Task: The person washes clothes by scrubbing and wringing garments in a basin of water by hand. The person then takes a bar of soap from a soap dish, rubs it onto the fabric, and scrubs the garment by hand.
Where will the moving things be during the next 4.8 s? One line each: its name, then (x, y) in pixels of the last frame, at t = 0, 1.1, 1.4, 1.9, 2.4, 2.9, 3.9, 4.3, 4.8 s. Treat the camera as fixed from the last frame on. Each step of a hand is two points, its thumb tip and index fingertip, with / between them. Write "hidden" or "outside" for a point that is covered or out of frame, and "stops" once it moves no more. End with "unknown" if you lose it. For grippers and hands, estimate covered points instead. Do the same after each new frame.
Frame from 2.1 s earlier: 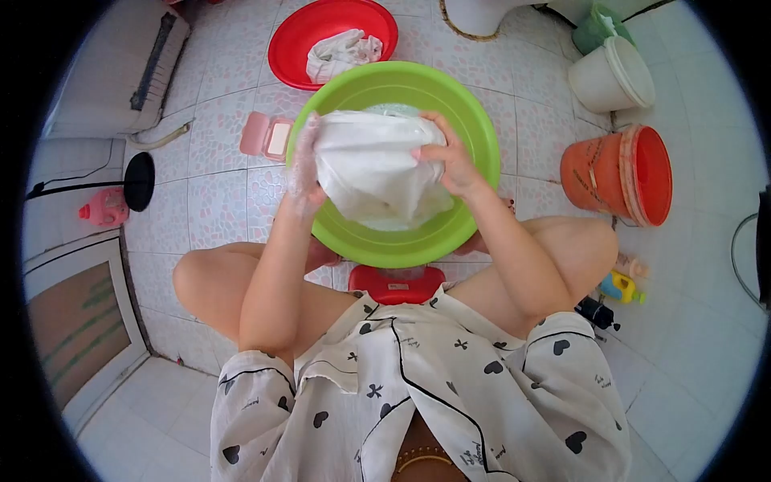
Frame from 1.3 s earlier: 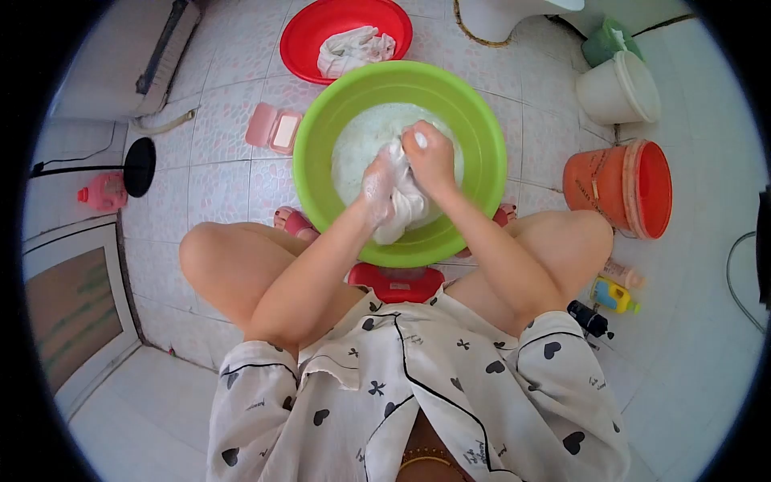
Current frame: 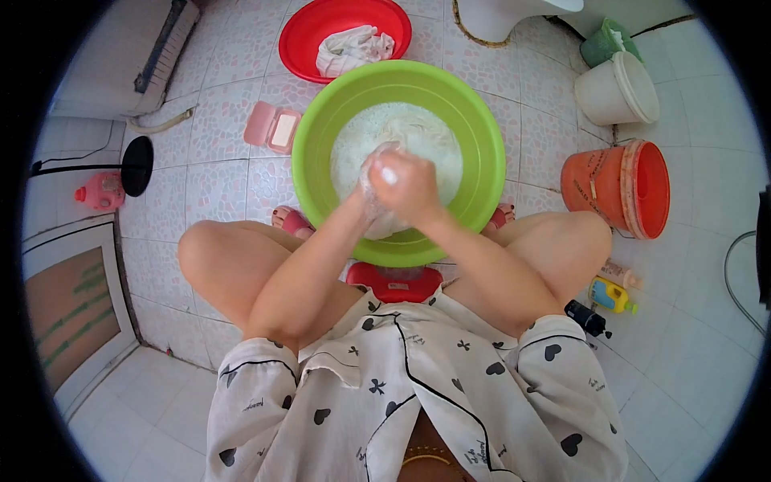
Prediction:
white buttoned shirt with dark logo: (388, 199) (409, 192) (418, 171) (406, 193) (403, 169) (412, 162) (423, 179) (406, 181) (399, 177)
left hand: (390, 143)/(407, 152) (400, 148)/(423, 150) (376, 130)/(392, 140) (400, 148)/(418, 148) (385, 133)/(372, 125) (392, 161)/(390, 128) (408, 177)/(405, 149) (414, 172)/(410, 161) (401, 162)/(398, 148)
right hand: (372, 170)/(379, 169) (414, 133)/(417, 139) (367, 184)/(374, 179) (417, 131)/(421, 135) (444, 152)/(443, 131) (454, 128)/(443, 135) (444, 133)/(426, 139) (433, 141)/(450, 127) (413, 182)/(419, 166)

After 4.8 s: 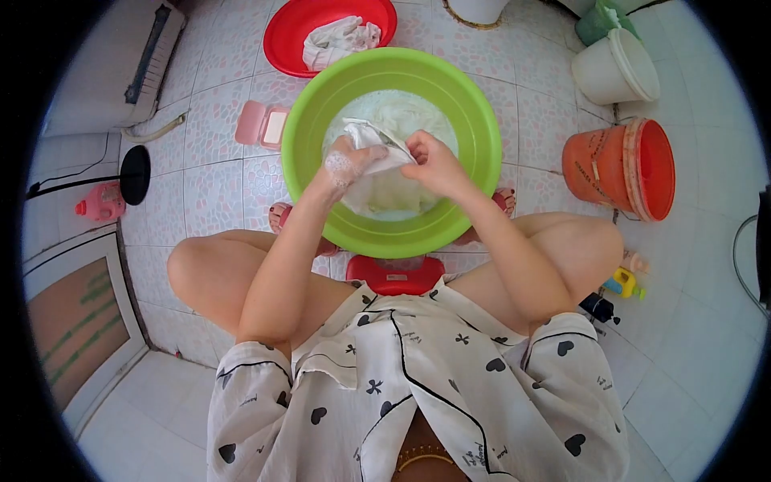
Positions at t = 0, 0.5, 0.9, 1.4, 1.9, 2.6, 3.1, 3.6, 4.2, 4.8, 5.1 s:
white buttoned shirt with dark logo: (385, 166) (387, 164) (392, 168) (396, 168) (387, 169) (403, 160) (391, 153) (375, 143) (378, 168) (377, 162) (385, 177)
left hand: (385, 151)/(383, 137) (367, 149)/(345, 137) (394, 153)/(387, 141) (391, 156)/(388, 146) (370, 139)/(364, 137) (368, 184)/(375, 166) (356, 139)/(363, 137) (325, 110)/(341, 100) (350, 127)/(386, 133) (362, 125)/(391, 130) (370, 129)/(396, 137)
right hand: (401, 170)/(406, 154) (409, 148)/(405, 151) (407, 149)/(404, 151) (402, 154)/(401, 155) (397, 162)/(402, 163) (426, 148)/(427, 132) (437, 135)/(455, 118) (412, 170)/(416, 164) (346, 199)/(351, 167) (359, 166)/(371, 164) (374, 152)/(385, 148)

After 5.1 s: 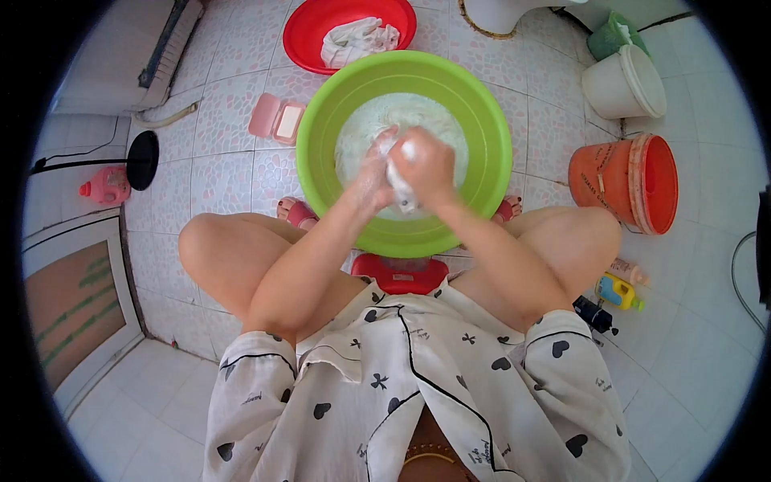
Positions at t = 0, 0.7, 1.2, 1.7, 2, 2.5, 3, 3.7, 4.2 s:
white buttoned shirt with dark logo: (402, 175) (394, 147) (428, 148) (411, 147) (413, 150) (417, 181) (402, 196) (429, 148) (431, 137)
left hand: (390, 127)/(415, 137) (378, 134)/(390, 112) (404, 191)/(401, 145) (357, 133)/(372, 123) (357, 128)/(379, 121) (359, 177)/(377, 150) (372, 195)/(365, 185) (380, 152)/(396, 128) (376, 176)/(380, 156)
right hand: (394, 149)/(404, 147) (405, 170)/(404, 135) (450, 119)/(424, 120) (467, 106)/(450, 106) (469, 106)/(456, 108) (467, 145)/(455, 141) (432, 173)/(432, 160) (467, 135)/(464, 136) (466, 110)/(456, 105)

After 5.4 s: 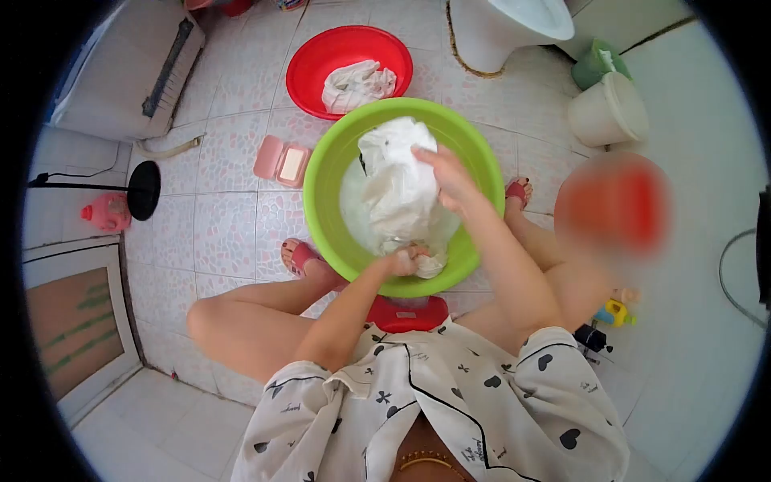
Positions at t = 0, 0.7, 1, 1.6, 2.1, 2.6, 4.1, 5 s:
small beige cloth: (422, 259) (419, 239) stops
left hand: (413, 264)/(426, 255) (384, 197)/(368, 179) (379, 179)/(374, 177) (367, 184)/(349, 170) (392, 184)/(389, 161) (390, 184)/(390, 171) (370, 146)/(376, 151) (402, 195)/(397, 173)
right hand: (415, 148)/(406, 143) (414, 198)/(438, 176) (432, 196)/(433, 181) (426, 164)/(435, 144) (401, 186)/(403, 163) (398, 165)/(402, 166) (399, 162)/(404, 157) (409, 187)/(407, 169)

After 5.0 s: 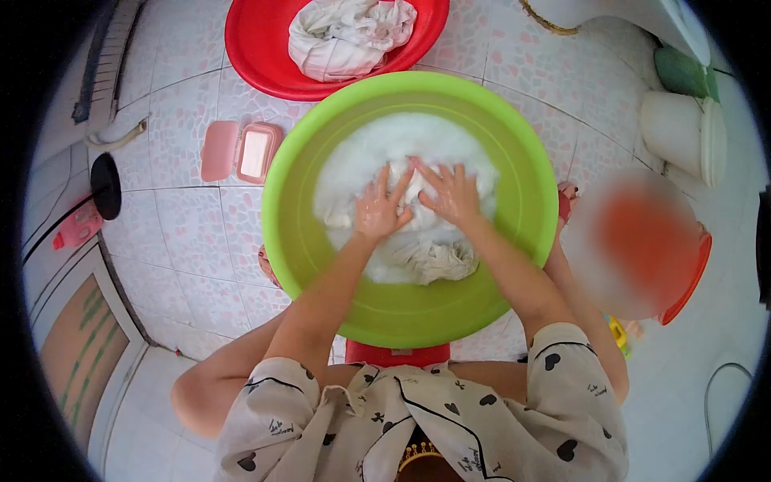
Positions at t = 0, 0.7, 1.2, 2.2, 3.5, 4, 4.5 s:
white buttoned shirt with dark logo: (404, 202) (393, 185) (417, 203) (409, 178) (425, 428) (454, 335) (433, 354)
left hand: (411, 212)/(405, 175) (363, 149)/(370, 144) (402, 248)/(407, 231) (385, 146)/(375, 133) (398, 453)/(431, 434) (406, 288)/(418, 249) (453, 304)/(495, 273)
right hand: (422, 200)/(422, 168) (411, 174)/(413, 150) (459, 210)/(472, 197) (418, 150)/(426, 147) (399, 434)/(437, 390) (442, 356)/(419, 311) (445, 358)/(385, 310)

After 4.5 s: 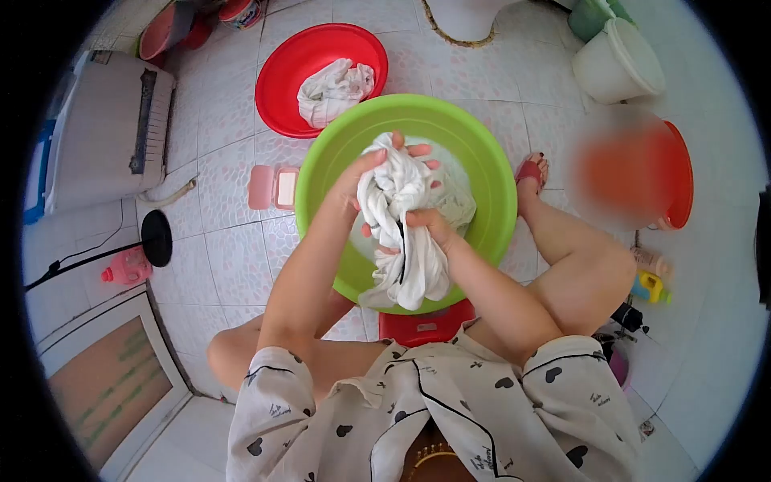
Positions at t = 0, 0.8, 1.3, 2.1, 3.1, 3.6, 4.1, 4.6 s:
white buttoned shirt with dark logo: (400, 217) (366, 233) (370, 241) (391, 214) (387, 217) (368, 223) (362, 224) (355, 233)
left hand: (380, 148)/(407, 140) (376, 147)/(364, 130) (384, 153)/(377, 143) (367, 216)/(360, 184) (307, 169)/(306, 162) (299, 209)/(282, 184) (286, 226)/(269, 183) (272, 203)/(263, 181)
right hand: (406, 211)/(369, 208) (338, 214)/(328, 208) (342, 191)/(343, 182) (407, 233)/(397, 183) (446, 235)/(422, 192) (439, 262)/(440, 236) (469, 234)/(477, 219) (446, 237)/(449, 226)

